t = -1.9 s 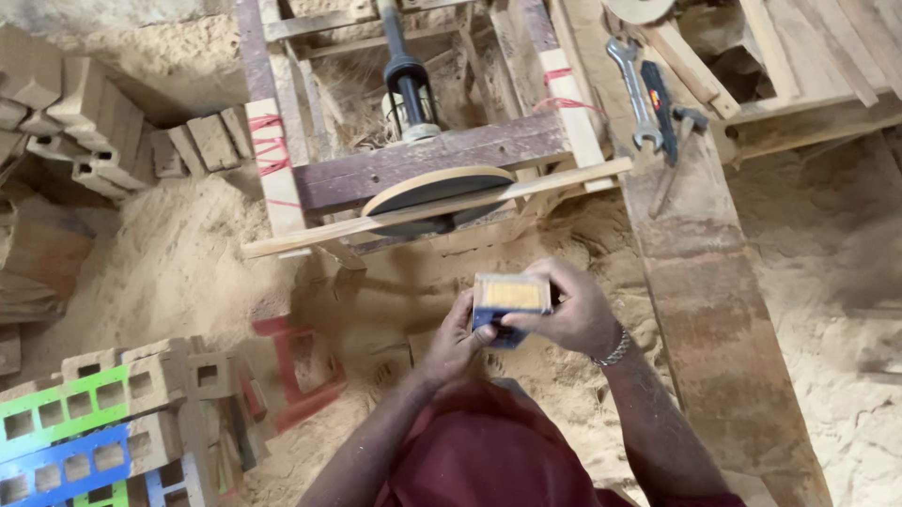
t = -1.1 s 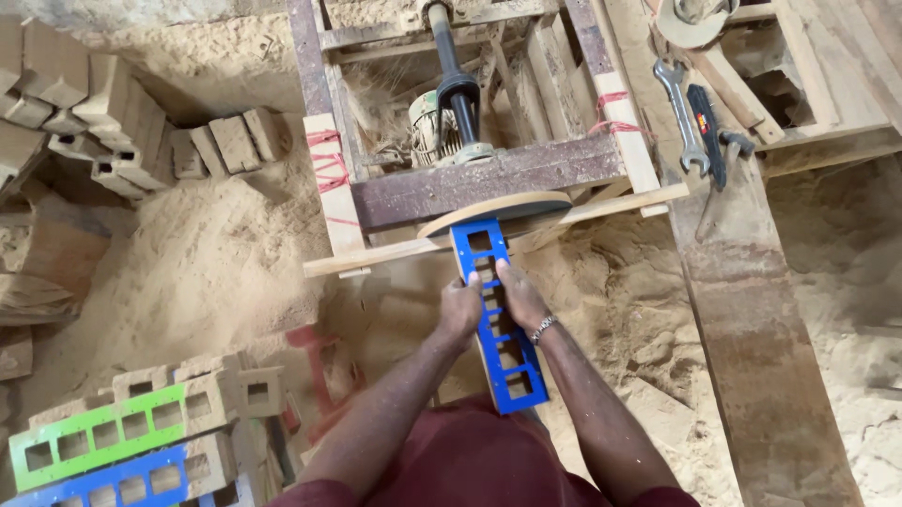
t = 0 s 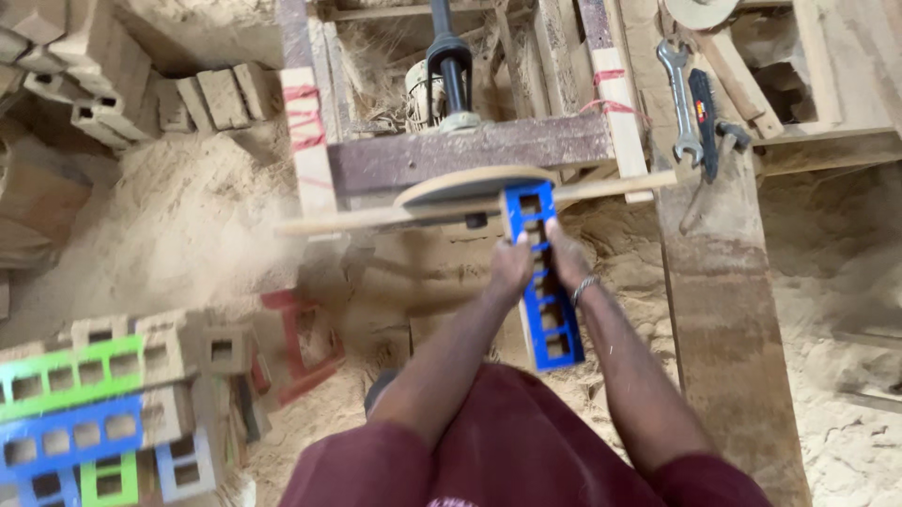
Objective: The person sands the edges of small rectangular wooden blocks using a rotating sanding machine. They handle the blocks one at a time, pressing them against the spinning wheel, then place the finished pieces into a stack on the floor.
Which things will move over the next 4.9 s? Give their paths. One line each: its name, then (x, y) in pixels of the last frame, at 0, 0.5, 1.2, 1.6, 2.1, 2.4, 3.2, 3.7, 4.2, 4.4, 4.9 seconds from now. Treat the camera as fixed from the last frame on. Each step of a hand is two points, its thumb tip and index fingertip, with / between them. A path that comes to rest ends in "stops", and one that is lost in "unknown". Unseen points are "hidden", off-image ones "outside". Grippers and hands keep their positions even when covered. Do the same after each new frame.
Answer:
blue-faced wooden block with square holes: (541, 276) (520, 334) (473, 294) (517, 279) (557, 285) (508, 322) (434, 270) (405, 210) (480, 198) (516, 196) (749, 255)
left hand: (521, 235)/(521, 243) (506, 326)/(499, 288) (453, 252)/(464, 259) (496, 242)/(503, 248) (541, 246)/(542, 260) (492, 314)/(500, 313) (385, 280)/(405, 266) (375, 211)/(387, 223) (451, 207)/(462, 229) (489, 193)/(498, 213) (600, 322)/(611, 331)
right hand: (553, 220)/(534, 246) (543, 317)/(532, 292) (481, 239)/(468, 258) (529, 234)/(517, 246) (563, 234)/(555, 261) (505, 317)/(513, 296) (545, 262)/(519, 250) (499, 193)/(482, 205) (573, 189)/(550, 199) (601, 178)/(582, 182) (725, 271)/(732, 258)

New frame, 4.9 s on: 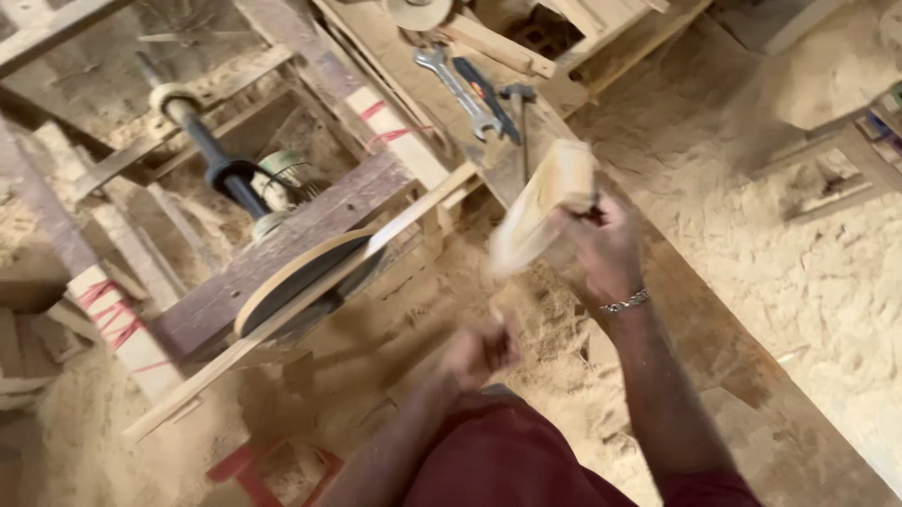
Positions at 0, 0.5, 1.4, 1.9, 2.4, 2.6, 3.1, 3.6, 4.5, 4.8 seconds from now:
blue-faced wooden block with square holes: (545, 206) (581, 179) hidden hidden (583, 169) stops
blue-faced wooden block with square holes: hidden hidden outside outside (328, 419) (339, 398) (302, 415) (324, 421) (427, 356) (386, 393)
left hand: (499, 311)/(514, 314) (375, 410)/(375, 416) outside outside (252, 484)/(297, 426) (237, 483)/(283, 431) outside/(262, 441) outside/(272, 442) (358, 421)/(385, 384) (337, 460)/(324, 421)
right hand: (556, 218)/(563, 200) (543, 226)/(531, 204) (453, 318)/(453, 294) (400, 393)/(369, 358) (404, 384)/(355, 342) (392, 382)/(355, 338) (380, 388)/(349, 344) (401, 389)/(365, 345) (445, 422)/(384, 346) (516, 308)/(491, 310)

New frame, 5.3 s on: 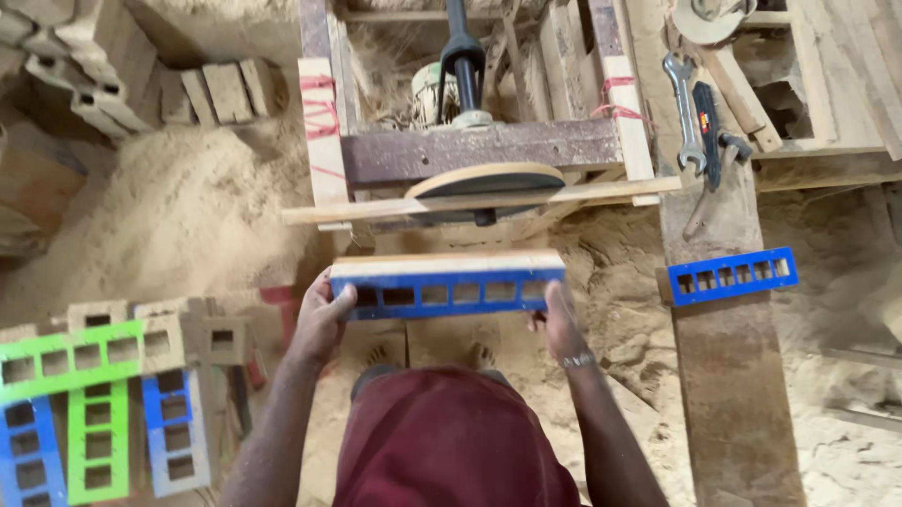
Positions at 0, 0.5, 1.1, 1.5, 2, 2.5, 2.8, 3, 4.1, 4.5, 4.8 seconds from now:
blue-faced wooden block with square holes: (448, 286) (393, 223) (389, 219) (410, 223) (455, 222) (503, 215) (533, 210) (545, 212) (481, 260) (415, 221) (436, 221)
left hand: (354, 287)/(357, 263) (307, 239)/(319, 232) (304, 232)/(320, 242) (327, 234)/(350, 232) (374, 234)/(392, 236) (426, 226)/(442, 233) (458, 220)/(471, 228) (471, 221)/(483, 229) (386, 273)/(391, 265) (328, 232)/(348, 236) (352, 232)/(364, 241)
right hand: (554, 288)/(536, 301) (489, 211)/(478, 233) (482, 204)/(466, 223) (509, 204)/(492, 217) (550, 206)/(539, 213) (596, 194)/(578, 205) (625, 193)/(608, 205) (636, 194)/(623, 204) (588, 253)/(557, 265) (504, 202)/(493, 231) (529, 204)/(513, 223)

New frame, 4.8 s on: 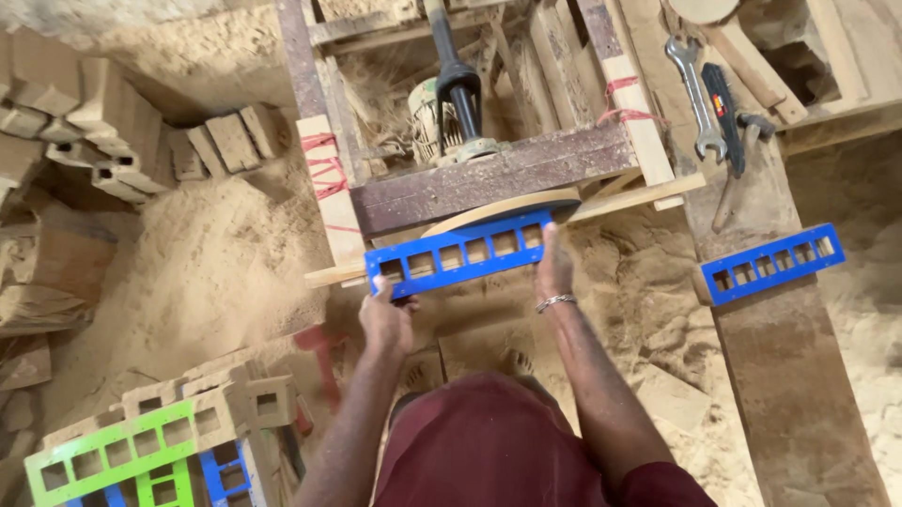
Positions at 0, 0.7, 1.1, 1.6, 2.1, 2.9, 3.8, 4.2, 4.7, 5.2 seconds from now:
blue-faced wooden block with square holes: (459, 255) (549, 242) (584, 228) (642, 244) (575, 354) (489, 318) (582, 301) (591, 316) (510, 323) (548, 311)
left hand: (378, 278)/(390, 284) (470, 259)/(476, 267) (507, 246)/(510, 259) (548, 265)/(549, 259) (556, 374)/(546, 328) (466, 279)/(481, 291) (558, 266)/(560, 274) (575, 326)/(564, 292) (484, 287)/(496, 299) (527, 271)/(533, 289)
right hand: (552, 227)/(538, 245) (641, 215)/(622, 220) (678, 202)/(664, 218) (744, 219)/(701, 245) (588, 372)/(602, 320) (493, 262)/(484, 282) (590, 248)/(574, 261) (612, 312)/(598, 288) (513, 272)/(495, 283) (555, 256)/(536, 272)

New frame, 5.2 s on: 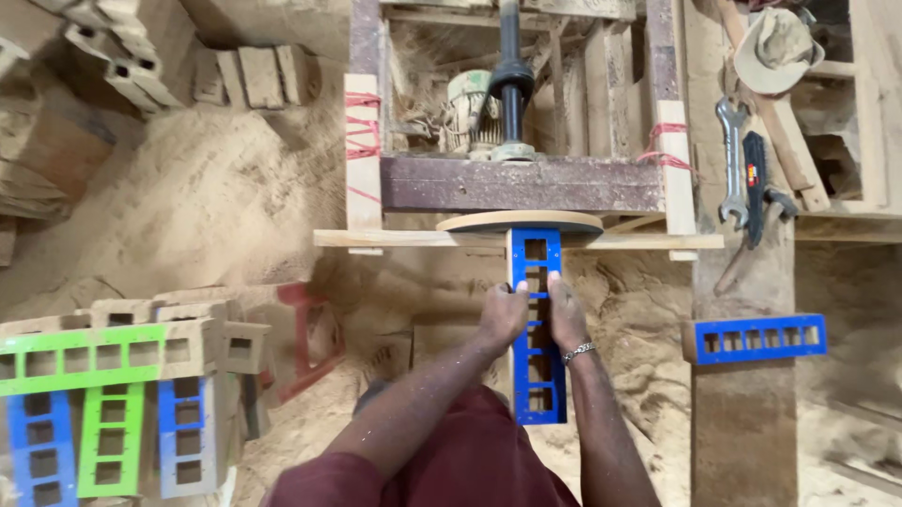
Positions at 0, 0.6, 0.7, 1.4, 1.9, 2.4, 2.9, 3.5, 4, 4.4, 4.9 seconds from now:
blue-faced wooden block with square holes: (536, 325) (583, 349) (559, 362) (450, 281) (409, 247) (495, 249) (565, 251) (521, 318) (429, 255) (470, 260) (566, 254)
left hand: (525, 281)/(526, 301) (575, 319)/(564, 297) (534, 346)/(530, 308) (389, 290)/(386, 283) (352, 256)/(363, 261) (446, 262)/(442, 248) (520, 260)/(518, 255) (445, 336)/(441, 312) (371, 263)/(380, 263) (420, 268)/(424, 264) (515, 261)/(517, 262)
right hand: (556, 274)/(533, 284) (591, 305)/(586, 307) (567, 339)/(579, 325) (553, 282)/(527, 290) (503, 245)/(483, 267) (594, 243)/(570, 267) (664, 243)/(642, 266) (639, 339)/(602, 318) (517, 254)/(503, 272) (561, 255)/(543, 277) (666, 253)/(637, 271)

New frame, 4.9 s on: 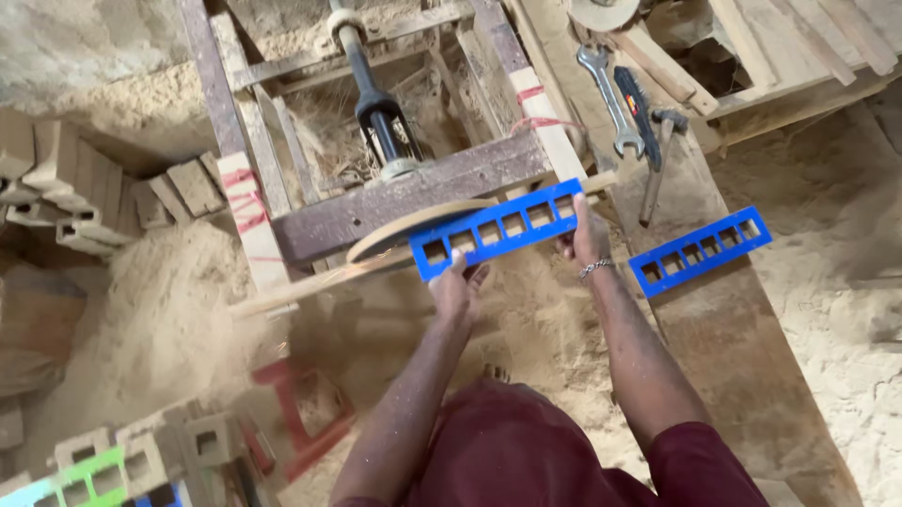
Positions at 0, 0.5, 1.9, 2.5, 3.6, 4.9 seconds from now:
blue-faced wooden block with square holes: (498, 230) (526, 338) (502, 297) (551, 286) (502, 343) (383, 256)
left hand: (457, 253)/(461, 253) (490, 366)/(460, 313) (477, 263)/(487, 271) (543, 271)/(533, 261) (461, 343)/(469, 339) (346, 260)/(361, 260)
right hand: (581, 194)/(565, 221) (522, 369)/(537, 313) (503, 249)/(493, 260) (561, 247)/(550, 265) (468, 348)/(468, 314) (462, 228)/(453, 236)

